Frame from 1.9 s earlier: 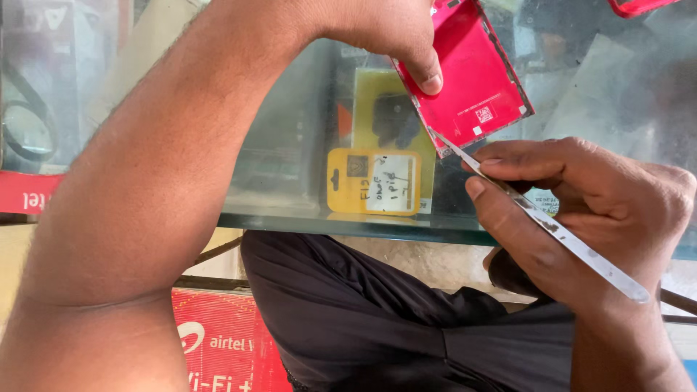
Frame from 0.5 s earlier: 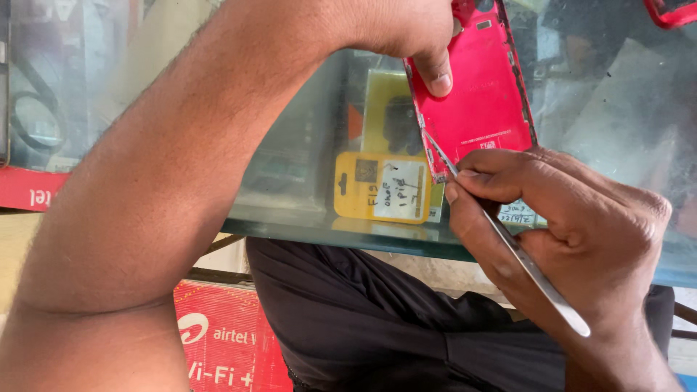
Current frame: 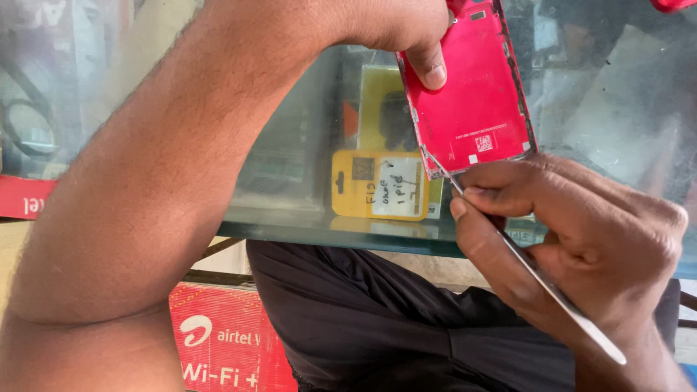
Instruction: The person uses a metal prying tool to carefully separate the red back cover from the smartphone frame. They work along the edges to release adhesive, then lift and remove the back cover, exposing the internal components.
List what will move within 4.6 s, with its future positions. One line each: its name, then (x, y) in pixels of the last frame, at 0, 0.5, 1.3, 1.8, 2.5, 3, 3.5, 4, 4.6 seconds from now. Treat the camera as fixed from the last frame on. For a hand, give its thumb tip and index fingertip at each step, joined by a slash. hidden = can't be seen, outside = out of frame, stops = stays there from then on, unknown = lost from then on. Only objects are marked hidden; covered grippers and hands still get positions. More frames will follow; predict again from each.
red phone back cover: (466, 82) (459, 81) (462, 85) (461, 86) (462, 94) (464, 92) (460, 91) (456, 96) (460, 99)
metal prying tool: (523, 257) (490, 230) (497, 224) (494, 229) (532, 260) (521, 274) (517, 284) (494, 265) (514, 271)
left hand: (454, 86)/(444, 57) (457, 95)/(446, 66) (437, 87)/(425, 53) (439, 84)/(428, 57) (451, 99)/(437, 73) (454, 96)/(435, 70) (430, 82)/(409, 50) (433, 87)/(405, 47) (435, 90)/(416, 45)
right hand: (461, 191)/(485, 193) (449, 194)/(468, 191) (448, 183)/(464, 171) (452, 187)/(466, 175) (461, 212)/(472, 189) (468, 229)/(490, 226) (457, 226)/(487, 233) (447, 213)/(477, 222) (460, 224)/(471, 212)

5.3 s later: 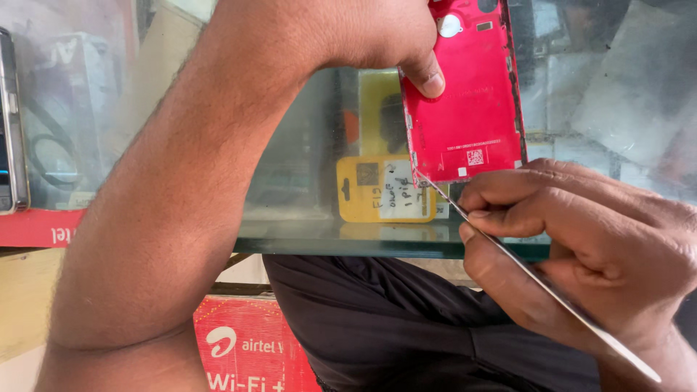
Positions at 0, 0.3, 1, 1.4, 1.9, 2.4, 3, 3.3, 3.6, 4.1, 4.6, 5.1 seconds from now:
metal prying tool: (538, 278) (539, 271) (520, 267) (509, 270) (519, 271) (514, 268) (530, 278) (528, 273) (521, 272) (514, 267) (541, 282) (532, 282)
left hand: (435, 87)/(401, 37) (434, 84)/(406, 40) (435, 83)/(403, 38) (433, 87)/(405, 36) (434, 87)/(404, 38) (436, 86)/(408, 36) (437, 89)/(410, 37) (437, 88)/(418, 43) (436, 89)/(413, 47) (435, 86)/(403, 50) (441, 92)/(416, 47) (443, 88)/(421, 42)
right hand: (470, 217)/(497, 220) (467, 211)/(485, 207) (453, 224)/(485, 221) (449, 219)/(482, 224) (457, 211)/(485, 210) (454, 212)/(485, 212) (456, 218)/(487, 218) (455, 219)/(490, 218) (453, 217)/(495, 217) (450, 209)/(488, 215) (462, 220)/(496, 218) (464, 215)/(500, 221)

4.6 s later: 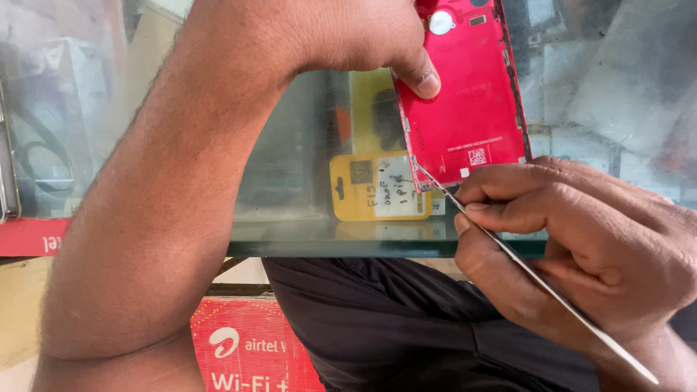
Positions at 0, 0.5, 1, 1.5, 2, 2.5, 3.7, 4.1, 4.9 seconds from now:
metal prying tool: (536, 277) (527, 277) (515, 270) (558, 288) (517, 280) (515, 291) (515, 309) (486, 286) (508, 289)
left hand: (430, 86)/(404, 42) (433, 83)/(409, 36) (431, 80)/(416, 33) (428, 93)/(404, 39) (429, 91)/(398, 42) (426, 90)/(394, 39) (424, 92)/(399, 42) (423, 88)/(400, 41) (418, 91)/(391, 41)
right hand: (455, 216)/(488, 212) (457, 211)/(493, 216) (446, 208)/(486, 214) (468, 221)/(496, 207) (441, 218)/(477, 219) (452, 219)/(484, 227) (454, 222)/(487, 238) (444, 218)/(475, 232) (459, 224)/(485, 222)

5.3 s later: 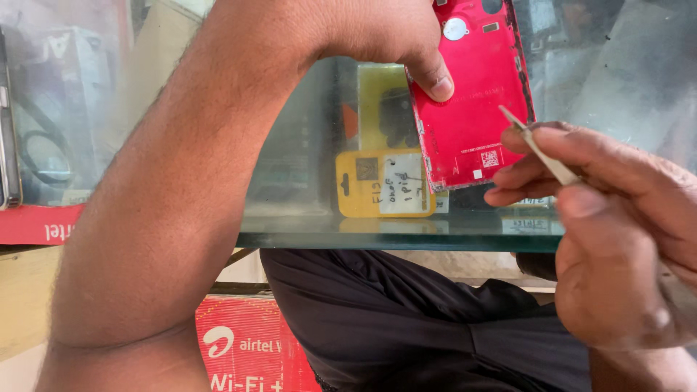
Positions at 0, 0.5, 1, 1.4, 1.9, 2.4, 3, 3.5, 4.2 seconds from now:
red phone back cover: (472, 94) (471, 94) (471, 99) (470, 104) (464, 106) (466, 105) (467, 104) (466, 105) (477, 93)
metal prying tool: (550, 161) (574, 178) (617, 268) outside outside (674, 218) (675, 184) (682, 186) outside
left hand: (440, 88)/(415, 48) (444, 96)/(424, 37) (441, 104)/(425, 43) (440, 79)/(438, 18) (448, 69)/(431, 8) (438, 100)/(428, 12) (438, 99)/(430, 13) (437, 102)/(430, 16) (458, 81)/outside
right hand: (573, 211)/(559, 180) (565, 232)/(520, 206) outside/(553, 209) outside/(690, 132) (600, 120)/(590, 107) (543, 143)/(558, 129) (555, 131)/(565, 116) (558, 132)/(569, 119) (687, 107)/(609, 89)

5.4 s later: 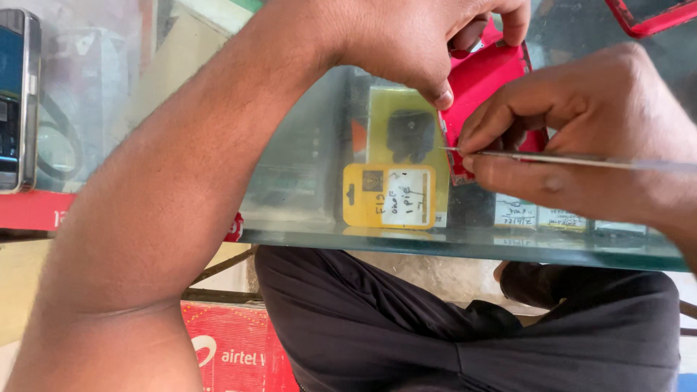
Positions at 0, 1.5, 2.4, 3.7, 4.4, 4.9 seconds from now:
metal prying tool: (583, 160) (595, 93) (574, 78) (571, 93) (578, 93) (580, 97)
left hand: (450, 121)/(521, 39) (437, 70)/(417, 47) (443, 65)/(421, 41) (446, 63)/(416, 49) (441, 68)/(420, 48) (441, 67)/(426, 36)
right hand: (482, 161)/(474, 142) (485, 136)/(491, 127) (478, 121)/(481, 110) (480, 134)/(485, 120) (476, 122)/(484, 109) (478, 131)/(487, 117)

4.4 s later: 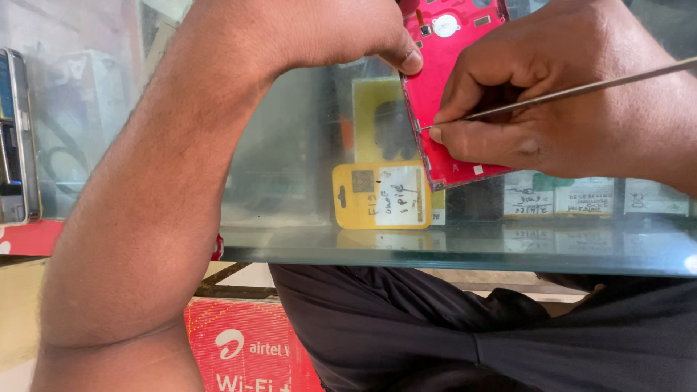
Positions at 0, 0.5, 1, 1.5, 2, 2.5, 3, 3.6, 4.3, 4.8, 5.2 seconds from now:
metal prying tool: (564, 94) (568, 98) (556, 103) (567, 97) (563, 104) (557, 103) (549, 71) (556, 89) (552, 77) (555, 82) (554, 85)
left hand: (410, 71)/(388, 48) (410, 69)/(393, 34) (406, 70)/(387, 41) (410, 70)/(393, 33) (412, 70)/(402, 29) (411, 65)/(391, 27) (410, 64)/(384, 41) (412, 61)/(395, 24) (412, 65)/(403, 19) stops
right hand: (448, 134)/(457, 117) (453, 143)/(462, 126) (448, 128)/(460, 113) (450, 137)/(457, 118) (447, 129)/(459, 111) (444, 119)/(450, 104) (435, 124)/(445, 113) (436, 103)/(448, 92) (427, 96)/(439, 88) (433, 103)/(448, 93) (437, 106)/(450, 96)

